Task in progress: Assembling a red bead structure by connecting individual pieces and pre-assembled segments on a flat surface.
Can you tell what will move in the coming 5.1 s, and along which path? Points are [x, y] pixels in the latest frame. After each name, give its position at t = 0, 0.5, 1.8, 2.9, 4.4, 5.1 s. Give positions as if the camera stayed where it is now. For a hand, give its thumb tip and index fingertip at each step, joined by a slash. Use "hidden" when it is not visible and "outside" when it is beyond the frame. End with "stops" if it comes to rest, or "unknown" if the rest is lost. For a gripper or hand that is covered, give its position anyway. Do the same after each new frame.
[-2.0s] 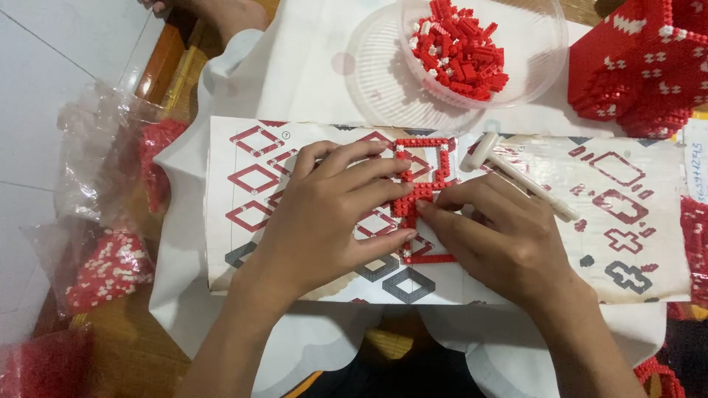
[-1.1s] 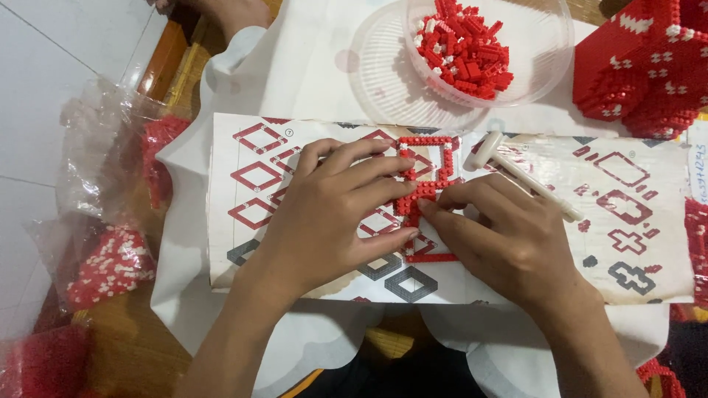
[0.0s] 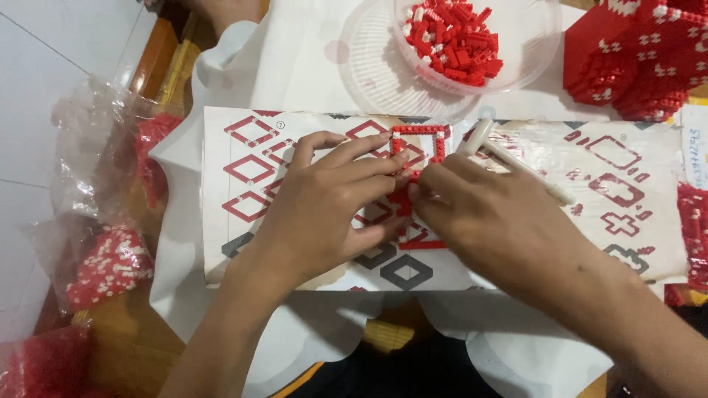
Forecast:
red and white brick frame assembly: [409, 186] [416, 186] [416, 186] [338, 177] [372, 174] [372, 178]
small white plastic hammer: [515, 164] [512, 159] [476, 187] [523, 157] stops
left hand: [405, 220]/[406, 179] [405, 217]/[406, 180] [408, 220]/[407, 182] [323, 200]/[336, 162] [352, 196]/[371, 162] [349, 200]/[368, 166]
right hand: [442, 217]/[430, 204] [494, 175]/[482, 144] [478, 200]/[454, 186] [534, 136]/[541, 134] [480, 33]/[487, 29] [440, 218]/[440, 204]

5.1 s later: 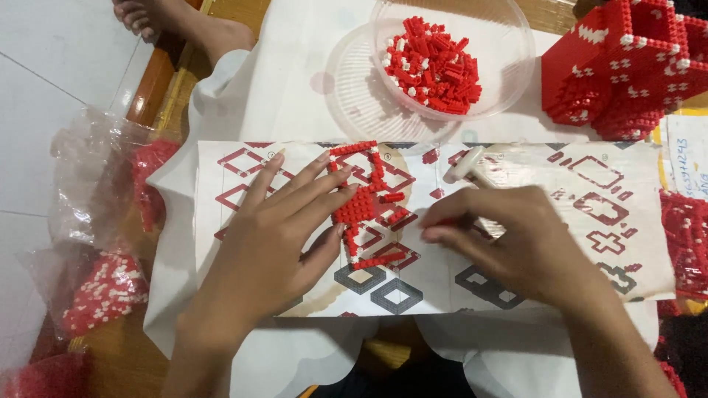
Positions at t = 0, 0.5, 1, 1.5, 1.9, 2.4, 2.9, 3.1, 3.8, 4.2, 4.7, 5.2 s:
red and white brick frame assembly: [358, 205] [358, 207] [369, 222] [377, 222] [377, 221] [378, 221] [379, 221] [380, 220] [362, 210] [371, 211] [371, 211] [369, 218]
small red brick: [431, 234] [430, 184] [403, 221] [394, 212] [392, 212] [391, 213] [390, 214] [391, 216] hidden hidden hidden hidden
small red brick: hidden [415, 175] [415, 175] [415, 175] [415, 175] [415, 175] [415, 175] [415, 175] [415, 175] [409, 202] [429, 181] [389, 207]
small red brick: hidden hidden hidden hidden hidden hidden hidden hidden hidden hidden [406, 179] [396, 168]
left hand: [336, 227]/[354, 193] [339, 228]/[355, 194] [349, 243]/[369, 211] [358, 242]/[378, 209] [360, 241]/[378, 208] [360, 241]/[378, 208] [359, 243]/[378, 208] [360, 244]/[377, 210] [340, 229]/[358, 196] [414, 216]/[407, 183] [406, 186]/[405, 179] [372, 232]/[369, 207]
right hand: [425, 242]/[425, 229] [434, 197]/[432, 177] [415, 225]/[408, 209] [403, 221]/[397, 206] [407, 213]/[401, 210] [412, 217]/[403, 211] [413, 223]/[402, 211] [413, 218]/[403, 215] [426, 183]/[414, 158] [417, 212]/[409, 194] [432, 187]/[431, 181] [400, 219]/[394, 207]

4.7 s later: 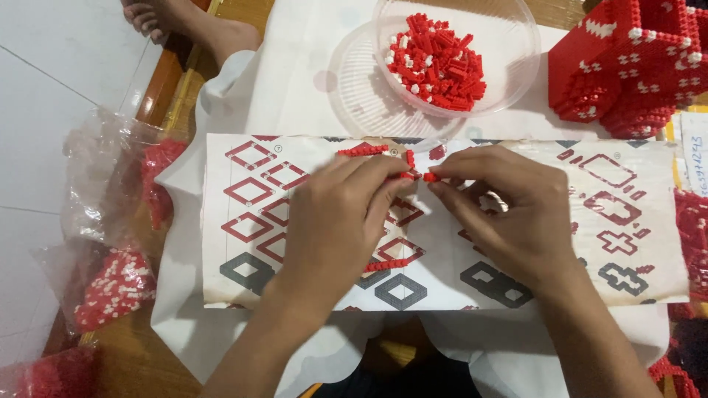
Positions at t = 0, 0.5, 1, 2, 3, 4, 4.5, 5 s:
small red brick: [431, 177] [390, 203] [385, 206] [385, 207] hidden hidden hidden hidden
small red brick: [407, 175] [398, 162] stops
small red brick: [410, 158] [410, 158] [410, 158] [410, 158] [410, 158] [402, 218] [382, 200] [380, 205]
left hand: [407, 181]/[406, 174] [373, 228]/[371, 203] [374, 225]/[368, 210] [373, 224]/[370, 210] [371, 228]/[362, 208] [361, 213]/[364, 194] stops
right hand: [434, 183]/[432, 176] [402, 215]/[395, 203] [396, 218]/[387, 209] [396, 220]/[389, 210] [424, 207]/[406, 194] [420, 220]/[404, 207] [393, 214]/[382, 202] [389, 213]/[383, 206]

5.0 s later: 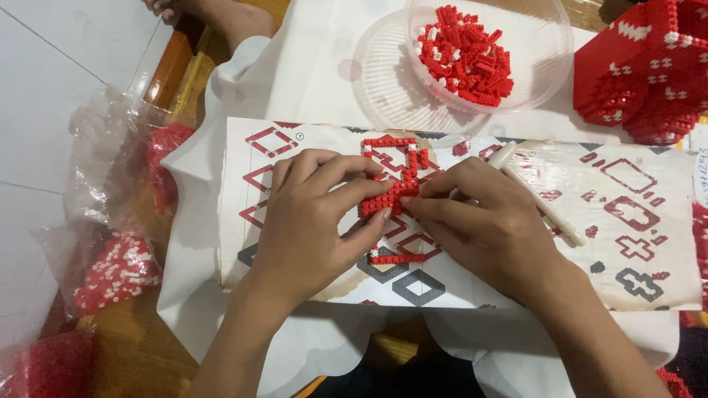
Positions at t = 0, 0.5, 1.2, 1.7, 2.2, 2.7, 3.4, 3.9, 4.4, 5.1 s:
small red brick: [424, 158] [424, 158] [424, 158] [424, 158] [424, 158] [424, 158] [427, 153] [416, 203] [406, 203] [405, 204]
right hand: [413, 209]/[408, 202] [418, 205]/[409, 201] [425, 206]/[412, 197] [419, 206]/[410, 202] [421, 202]/[409, 200] [415, 217]/[409, 211] [427, 159]/[426, 144] [426, 212]/[419, 199] [416, 207]/[406, 200] [415, 205]/[410, 203]

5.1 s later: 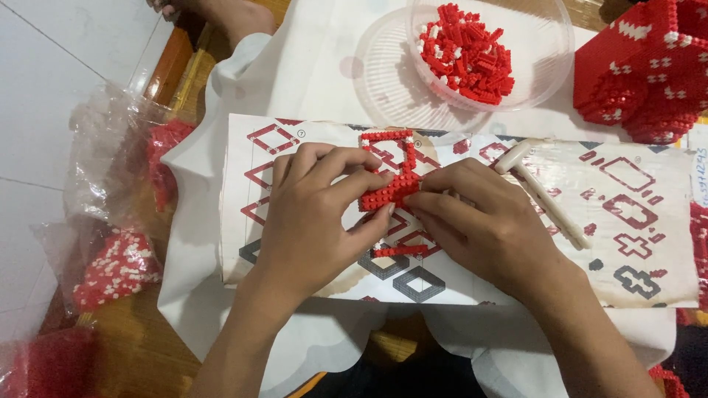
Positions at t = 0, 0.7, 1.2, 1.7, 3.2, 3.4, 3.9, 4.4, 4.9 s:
red and white brick frame assembly: [391, 191] [391, 192] [394, 190] [381, 189] [400, 243] [400, 244] [414, 223] [423, 219] [423, 219]
left hand: [388, 203]/[386, 186] [389, 203]/[388, 186] [380, 200]/[389, 187] [368, 204]/[377, 176] [423, 266]/[415, 231] [421, 267]/[421, 232] [434, 242]/[425, 212] [410, 53]/[436, 54] [490, 28]/[487, 25]
right hand: [416, 203]/[410, 201] [420, 204]/[411, 204] [416, 219]/[410, 207] [478, 199]/[452, 187] [519, 175]/[496, 176] [519, 176]/[498, 176] [542, 173]/[514, 172] [543, 172]/[521, 171] [538, 169]/[525, 165]

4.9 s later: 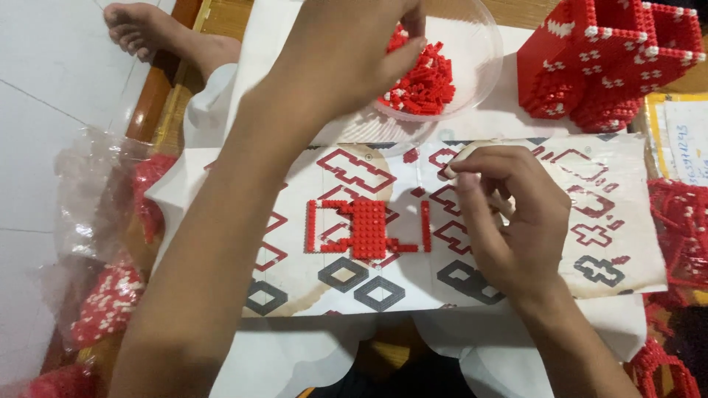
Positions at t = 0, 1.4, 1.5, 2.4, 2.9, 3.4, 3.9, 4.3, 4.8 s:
left hand: [410, 43]/[407, 40] [400, 198]/[404, 201] [397, 198]/[405, 200] [402, 201]/[406, 203] [404, 206]/[407, 204] [400, 206]/[401, 207] [390, 229]/[403, 215] [377, 56]/[375, 57] [373, 63]/[381, 69]
right hand: [465, 171]/[455, 168] [412, 245]/[421, 199] [410, 245]/[420, 201] [409, 247]/[419, 202] [409, 247]/[419, 202] [410, 246]/[418, 203] [407, 244]/[423, 218] [412, 240]/[422, 205] [415, 241]/[425, 207]

